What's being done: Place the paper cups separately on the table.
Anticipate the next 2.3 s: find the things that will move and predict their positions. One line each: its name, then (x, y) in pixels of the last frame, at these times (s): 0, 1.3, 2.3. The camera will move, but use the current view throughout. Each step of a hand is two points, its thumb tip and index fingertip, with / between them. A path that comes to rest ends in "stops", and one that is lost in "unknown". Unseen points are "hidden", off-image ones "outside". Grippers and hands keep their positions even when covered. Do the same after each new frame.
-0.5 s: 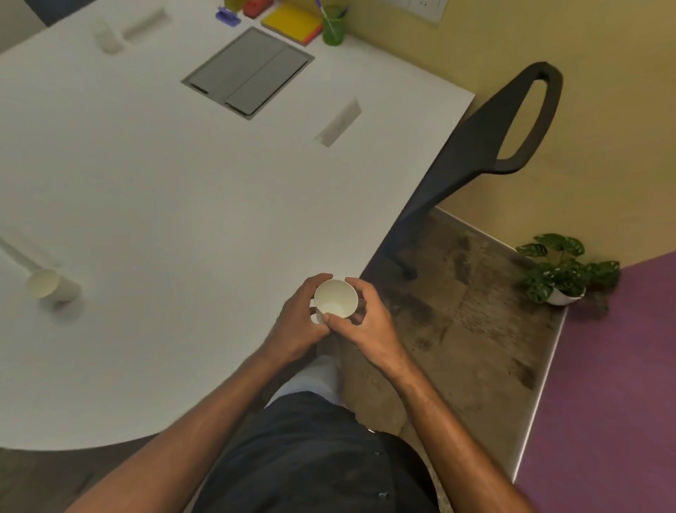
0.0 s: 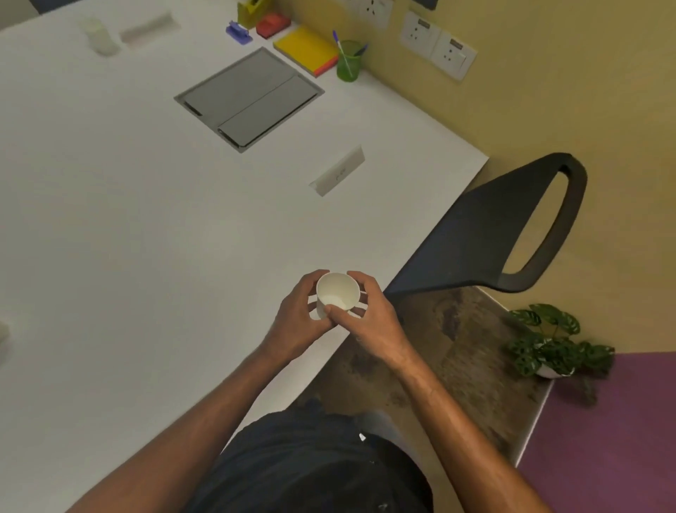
white paper cup: (338, 293) (382, 137) (374, 131)
left hand: (347, 313)/(331, 273) (316, 221)/(295, 216) (313, 226)/(293, 216)
right hand: (325, 307)/(347, 272) (373, 143)/(386, 130) (372, 134)/(391, 125)

